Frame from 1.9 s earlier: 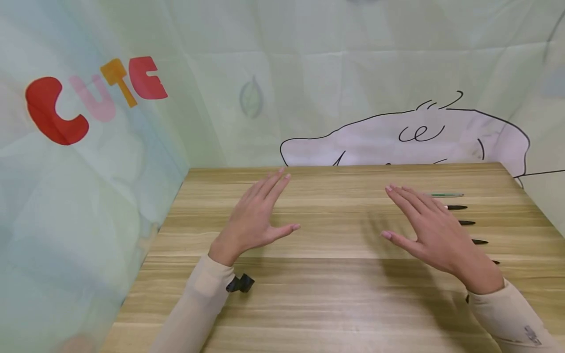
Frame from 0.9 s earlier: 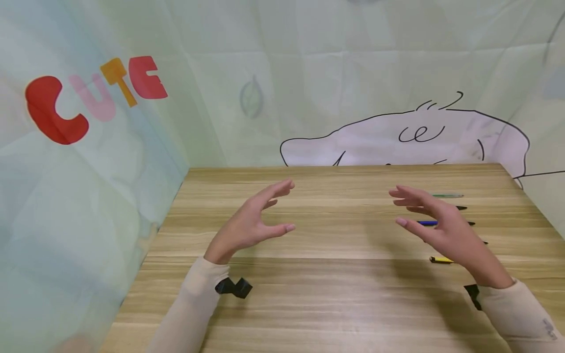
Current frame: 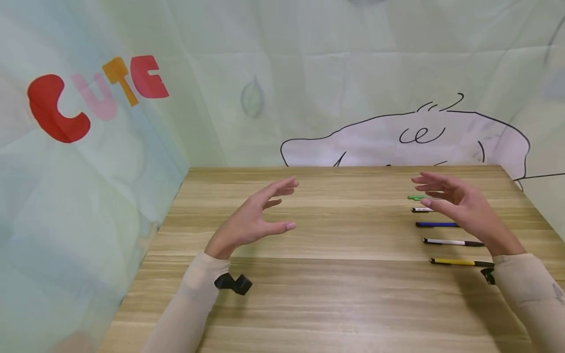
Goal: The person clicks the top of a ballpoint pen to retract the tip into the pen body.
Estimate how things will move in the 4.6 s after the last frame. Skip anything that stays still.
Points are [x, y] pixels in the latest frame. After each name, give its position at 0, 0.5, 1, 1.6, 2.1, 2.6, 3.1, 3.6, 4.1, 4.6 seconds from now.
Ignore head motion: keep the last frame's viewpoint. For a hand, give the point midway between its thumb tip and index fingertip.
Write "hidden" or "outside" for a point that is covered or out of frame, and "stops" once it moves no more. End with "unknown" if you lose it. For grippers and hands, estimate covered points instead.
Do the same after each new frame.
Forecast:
green translucent ballpoint pen: [417, 198] [417, 198] [417, 198] [417, 198] [417, 198] [417, 198] [435, 197] [430, 191] [441, 187] [440, 196]
right hand: [408, 188] [415, 183] [416, 184] [413, 191] [415, 196] [418, 199] [418, 198] [420, 192] [417, 187] [407, 186]

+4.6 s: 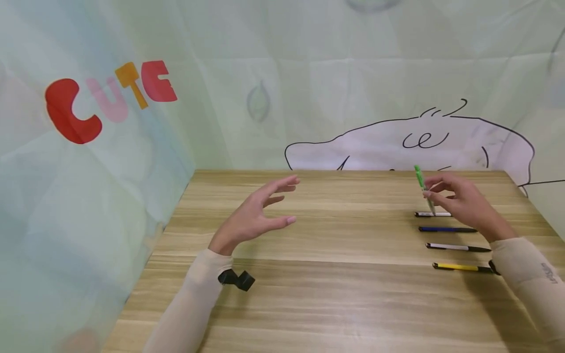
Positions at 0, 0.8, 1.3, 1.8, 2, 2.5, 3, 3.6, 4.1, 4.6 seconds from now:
green translucent ballpoint pen: [426, 191] [396, 198] [380, 201] [372, 204] [367, 204] [358, 205] [351, 205] [354, 206] [357, 203] [360, 203]
left hand: [286, 197] [291, 191] [303, 191] [314, 192] [318, 190] [326, 190] [329, 190] [340, 190] [346, 190] [352, 191]
right hand: [410, 190] [382, 198] [368, 202] [359, 204] [354, 204] [345, 205] [339, 205] [341, 206] [345, 202] [347, 202]

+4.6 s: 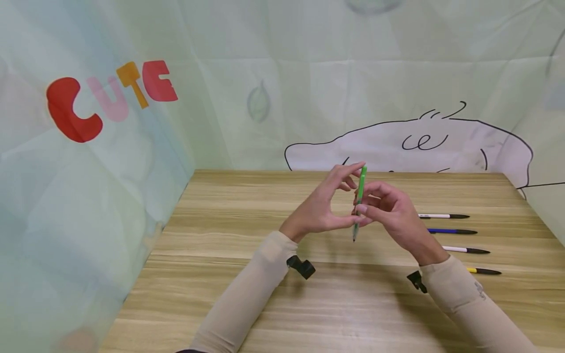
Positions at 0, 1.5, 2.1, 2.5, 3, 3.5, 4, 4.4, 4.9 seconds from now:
green translucent ballpoint pen: [359, 203] [360, 204] [359, 205] [359, 206] [357, 203] [359, 203] [361, 204] [364, 205] [378, 203]
left hand: [351, 192] [351, 196] [350, 196] [351, 196] [347, 194] [348, 193] [349, 193] [341, 195] [316, 203]
right hand: [347, 202] [347, 198] [346, 198] [345, 199] [343, 200] [345, 200] [345, 201] [350, 202] [363, 201]

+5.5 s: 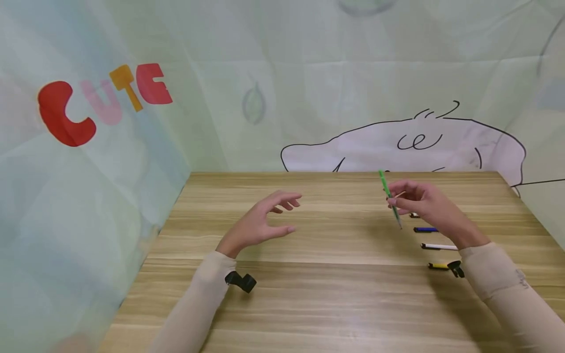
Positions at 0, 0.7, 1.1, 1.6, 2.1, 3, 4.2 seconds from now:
green translucent ballpoint pen: [391, 199] [416, 192] [423, 189] [423, 195] [424, 201] [428, 205] [423, 205]
left hand: [288, 211] [268, 216] [265, 219] [263, 221] stops
right hand: [375, 197] [397, 186] [401, 186] [407, 195] [409, 202] [410, 203] [418, 213]

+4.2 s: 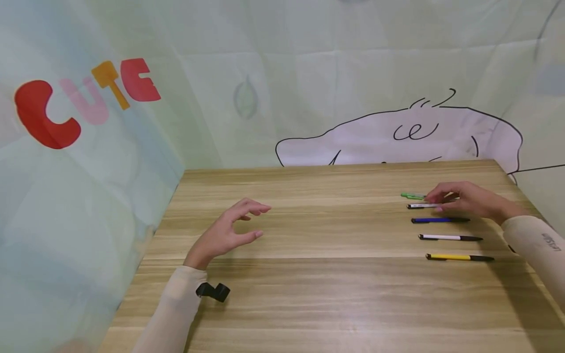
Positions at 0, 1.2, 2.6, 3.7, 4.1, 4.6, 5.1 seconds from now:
black and white ballpoint pen: [433, 206] [435, 205] [424, 189] [401, 190] [391, 192] [379, 194] [371, 194]
left hand: [257, 221] [257, 219] [275, 202] [303, 193] [314, 189] [326, 187] [337, 185]
right hand: [415, 205] [419, 206] [408, 190] [387, 191] [377, 192] [365, 194] [359, 194]

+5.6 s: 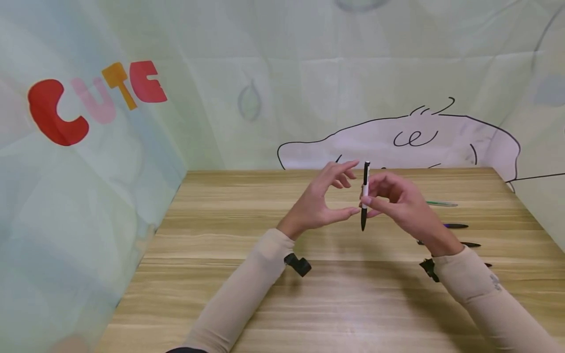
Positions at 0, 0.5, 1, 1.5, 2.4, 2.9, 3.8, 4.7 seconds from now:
black and white ballpoint pen: [365, 196] [359, 196] [358, 196] [359, 196] [362, 196] [374, 194] [402, 194] [418, 194]
left hand: [346, 187] [349, 188] [349, 188] [351, 187] [338, 187] [314, 193] [283, 200] [267, 207]
right hand: [353, 196] [347, 195] [346, 195] [347, 194] [349, 195] [361, 195] [387, 195] [402, 192]

